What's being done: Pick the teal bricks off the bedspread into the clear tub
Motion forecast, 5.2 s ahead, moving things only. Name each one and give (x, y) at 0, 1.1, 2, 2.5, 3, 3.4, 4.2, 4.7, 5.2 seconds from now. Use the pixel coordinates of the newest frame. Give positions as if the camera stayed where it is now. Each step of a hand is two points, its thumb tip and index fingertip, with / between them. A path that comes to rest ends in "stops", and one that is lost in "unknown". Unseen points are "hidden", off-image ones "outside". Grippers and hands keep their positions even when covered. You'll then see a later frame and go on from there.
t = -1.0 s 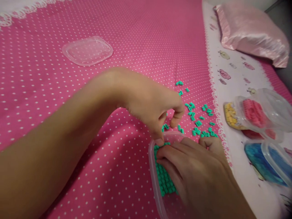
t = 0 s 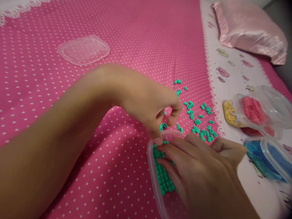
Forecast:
small teal brick: hidden hidden (174, 151) (161, 151) (160, 150) hidden hidden hidden hidden
small teal brick: hidden hidden hidden hidden hidden (165, 116) (180, 136) (179, 141) (167, 150)
left hand: (153, 134)/(166, 125) (157, 115)/(158, 121) (162, 124)/(173, 109) (158, 121)/(170, 109) (156, 126)/(168, 109) (156, 118)/(165, 119) (178, 132)/(177, 139) (175, 136)/(172, 138) (164, 127)/(164, 124)
right hand: (170, 154)/(158, 153) (182, 122)/(178, 122) (184, 150)/(171, 147) (176, 152)/(164, 156) (177, 153)/(164, 158) (198, 137)/(193, 132) (190, 134)/(180, 137) (190, 140)/(178, 135) (177, 149)/(173, 150)

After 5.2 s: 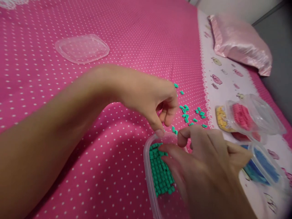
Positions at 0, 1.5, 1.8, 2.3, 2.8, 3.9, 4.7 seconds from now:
small teal brick: hidden hidden hidden hidden hidden (181, 122) (183, 146)
left hand: (160, 130)/(160, 127) (153, 132)/(158, 128) (155, 132)/(158, 124) (154, 130)/(157, 123) (152, 127)/(156, 121) (183, 132)/(182, 120) (175, 128)/(184, 111)
right hand: (172, 152)/(168, 153) (160, 150)/(162, 151) (169, 151)/(167, 153) (171, 146)/(164, 152) (167, 146)/(161, 152) (187, 125)/(185, 114) (192, 144)/(180, 142)

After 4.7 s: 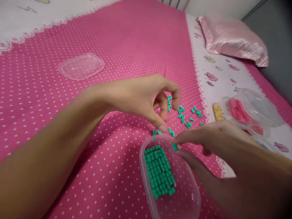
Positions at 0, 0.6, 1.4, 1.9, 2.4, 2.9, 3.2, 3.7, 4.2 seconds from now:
small teal brick: (175, 147) (159, 154) (160, 154) (159, 154) hidden hidden hidden hidden hidden
small teal brick: hidden hidden hidden hidden hidden (159, 118) (171, 123) (176, 142) hidden
left hand: (167, 131)/(174, 114) (155, 143)/(160, 132) (152, 144)/(158, 131) (152, 143)/(157, 131) (153, 132)/(154, 124) (155, 119)/(159, 122) (171, 127)/(172, 122) (167, 131)/(174, 118) (163, 130)/(169, 121)
right hand: (183, 145)/(171, 144) (174, 152)/(163, 155) (165, 157)/(158, 154) (166, 152)/(157, 151) (169, 154)/(158, 151) (185, 128)/(180, 125) (179, 130)/(175, 126) (186, 143)/(176, 146) unknown

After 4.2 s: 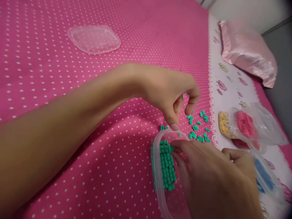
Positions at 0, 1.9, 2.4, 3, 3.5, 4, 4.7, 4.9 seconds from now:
left hand: (177, 125)/(184, 117) (171, 133)/(178, 126) (170, 134)/(177, 127) (170, 127)/(176, 123) (169, 128)/(176, 122) (168, 130)/(176, 123) (167, 129)/(175, 121) (164, 127)/(174, 121)

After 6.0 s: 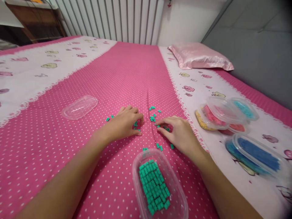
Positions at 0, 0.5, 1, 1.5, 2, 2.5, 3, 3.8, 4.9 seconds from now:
clear plastic tub with rows of teal bricks: (160, 187) (160, 187) (160, 187) (160, 187) (163, 193) (163, 192) (163, 193) (162, 189) (161, 186)
small teal brick: (136, 125) (156, 141) (160, 154) (160, 167) (158, 168) (160, 167) (160, 167) hidden hidden
left hand: (144, 134)/(141, 126) (155, 146)/(153, 144) (157, 160)/(151, 157) (154, 152)/(155, 148) (143, 152)/(150, 152) (147, 157)/(148, 152) (146, 157)/(148, 152) (144, 156)/(149, 152) (139, 141)/(143, 131)
right hand: (159, 128)/(155, 126) (160, 143)/(155, 142) (163, 152)/(158, 154) (165, 162)/(157, 167) (161, 159)/(161, 164) (164, 162)/(162, 164) (168, 162)/(162, 163) (162, 181)/(157, 192) (181, 165)/(178, 165)

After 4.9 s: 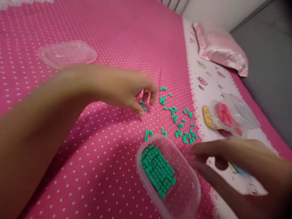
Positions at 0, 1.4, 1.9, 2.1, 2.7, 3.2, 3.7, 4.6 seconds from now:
clear plastic tub with rows of teal bricks: (168, 177) (168, 177) (168, 177) (168, 177) (165, 174) (167, 177) (167, 180) (175, 187)
small teal brick: hidden (141, 103) (146, 119) (148, 126) (157, 158) (152, 156) hidden hidden
left hand: (143, 118)/(148, 108) (141, 99)/(140, 102) (187, 116)/(169, 100) (204, 143)/(183, 115) (163, 153)/(158, 143) (160, 156)/(153, 147) (161, 156)/(154, 146) (149, 133)/(146, 137)
right hand: (195, 155)/(189, 154) (168, 106)/(161, 104) (174, 119)/(172, 109) (189, 144)/(186, 137) (163, 160)/(159, 168) (156, 152)/(152, 166) (156, 155)/(156, 174) (223, 191)/(211, 185)

